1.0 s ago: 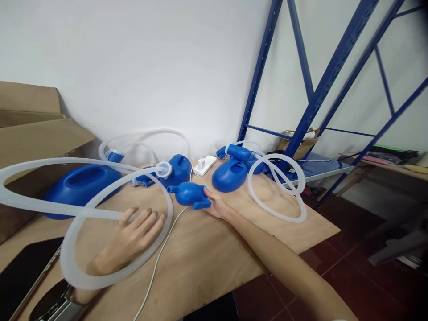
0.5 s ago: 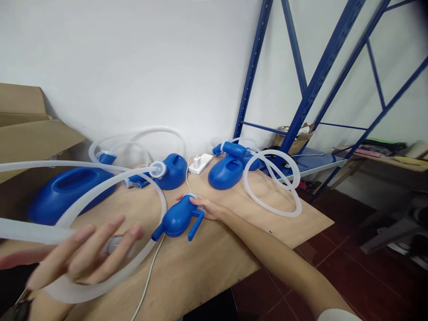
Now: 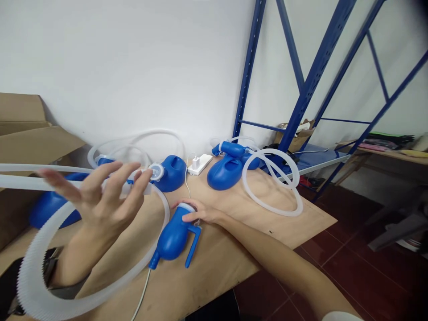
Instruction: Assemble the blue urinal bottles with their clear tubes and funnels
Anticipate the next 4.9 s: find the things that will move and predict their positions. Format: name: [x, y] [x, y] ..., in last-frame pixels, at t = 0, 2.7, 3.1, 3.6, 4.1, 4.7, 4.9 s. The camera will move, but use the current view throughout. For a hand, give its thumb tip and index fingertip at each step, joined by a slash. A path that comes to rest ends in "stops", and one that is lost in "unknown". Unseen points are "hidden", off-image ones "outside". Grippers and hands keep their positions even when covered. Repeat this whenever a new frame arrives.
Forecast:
blue funnel with handle: [175, 237] hidden [175, 231] [173, 215] [176, 203] [165, 217] [164, 217]
clear corrugated tube: [64, 214] hidden hidden [69, 204] [78, 211] [73, 225] [73, 225]
clear cap with strap: [187, 207] hidden hidden [189, 194] [192, 189] [184, 197] [182, 198]

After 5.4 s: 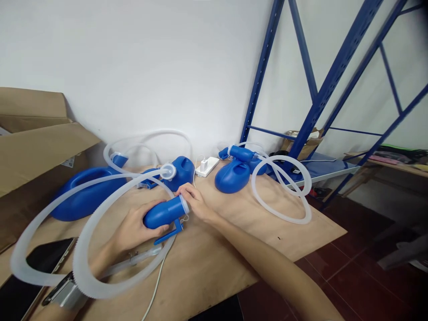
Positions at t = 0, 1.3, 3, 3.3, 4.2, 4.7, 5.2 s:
blue funnel with handle: [165, 214] [162, 203] [152, 199] [150, 208] [146, 210] stops
clear corrugated tube: [97, 217] [97, 217] [97, 217] [97, 217] [89, 229] [92, 213] [81, 217]
clear cap with strap: [185, 205] [206, 192] hidden hidden [194, 201] stops
white sealing ring: hidden [178, 188] [187, 195] [183, 203] stops
left hand: [169, 221]/[169, 201] [166, 208]/[162, 196] [157, 207]/[154, 192] [154, 210]/[149, 198] [160, 203]/[167, 198] [163, 179]/[173, 165] [158, 181]/[170, 167]
right hand: [179, 188]/[177, 195] [209, 171]/[208, 182] [185, 201]/[185, 203] [184, 197]/[182, 186] [165, 188]/[159, 170] [164, 187]/[163, 175] [163, 189]/[163, 172]

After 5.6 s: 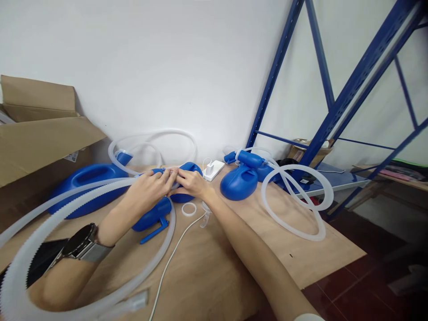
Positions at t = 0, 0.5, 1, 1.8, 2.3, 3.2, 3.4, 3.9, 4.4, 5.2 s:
clear corrugated tube: [64, 214] [58, 203] [57, 199] [58, 204] [58, 197] [79, 217] stops
left hand: [163, 184]/[177, 170] [166, 186]/[176, 170] [166, 184]/[181, 166] [165, 179]/[175, 169] [155, 171]/[165, 160] [174, 189]/[168, 189] [179, 189]/[169, 191] [176, 184]/[170, 191] [177, 183]/[172, 190] [174, 184]/[163, 191]
right hand: [168, 193]/[168, 175] [166, 192]/[167, 174] [167, 193]/[173, 165] [176, 170]/[172, 169] [176, 170]/[177, 161] [168, 190]/[166, 173] [169, 189]/[166, 173] [167, 190]/[163, 175] stops

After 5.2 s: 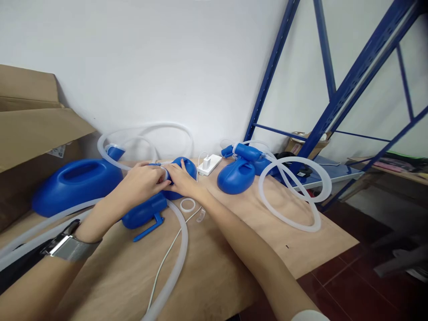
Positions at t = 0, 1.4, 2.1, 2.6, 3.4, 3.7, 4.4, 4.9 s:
blue funnel with handle: [143, 213] [143, 213] [179, 194] [182, 191] [185, 187] [187, 187] [192, 191] [187, 203]
white sealing ring: [165, 174] hidden [171, 179] [176, 168] [168, 178] [169, 176] [173, 180] [166, 190]
blue urinal bottle: [181, 177] [185, 166] stops
left hand: [169, 179]/[157, 186] [150, 192]/[133, 198] [182, 200]/[174, 188] [178, 179]/[172, 183] [180, 184]/[179, 168] [180, 183]/[179, 167] [179, 187]/[181, 170] [177, 171]/[193, 172]
right hand: [159, 185]/[157, 171] [170, 197]/[175, 197] [166, 236]/[161, 196] unknown

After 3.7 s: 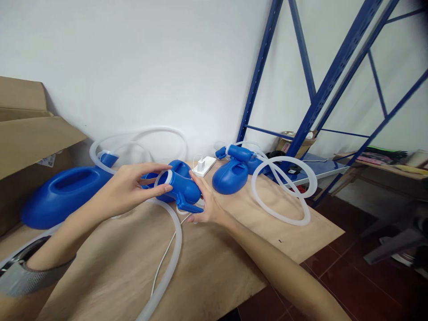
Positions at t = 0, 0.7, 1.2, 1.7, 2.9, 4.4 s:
blue funnel with handle: [182, 189] [187, 193] [182, 205] [186, 201] [147, 217] [147, 217]
white sealing ring: hidden hidden hidden hidden [177, 203] [152, 179]
white sealing ring: [164, 180] [168, 184] [161, 194] [166, 190] hidden [136, 202]
blue urinal bottle: [179, 169] [179, 169] [179, 169] [179, 169] [179, 169] [170, 184]
left hand: [175, 186]/[173, 170] [174, 190]/[176, 174] [170, 174]/[187, 175] [185, 187]/[186, 173] [179, 212]/[182, 213] [163, 158]/[164, 174]
right hand: [180, 227]/[187, 171] [180, 213]/[188, 181] [171, 227]/[180, 189] [183, 205]/[179, 189] [167, 212]/[174, 188] [174, 171]/[164, 167]

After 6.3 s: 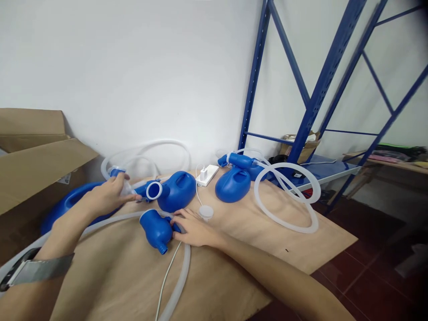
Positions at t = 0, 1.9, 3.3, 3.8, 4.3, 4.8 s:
clear corrugated tube: hidden hidden [104, 218] [112, 207] [109, 211] [106, 207]
right hand: [171, 235]/[168, 226] [180, 182]/[176, 174] stops

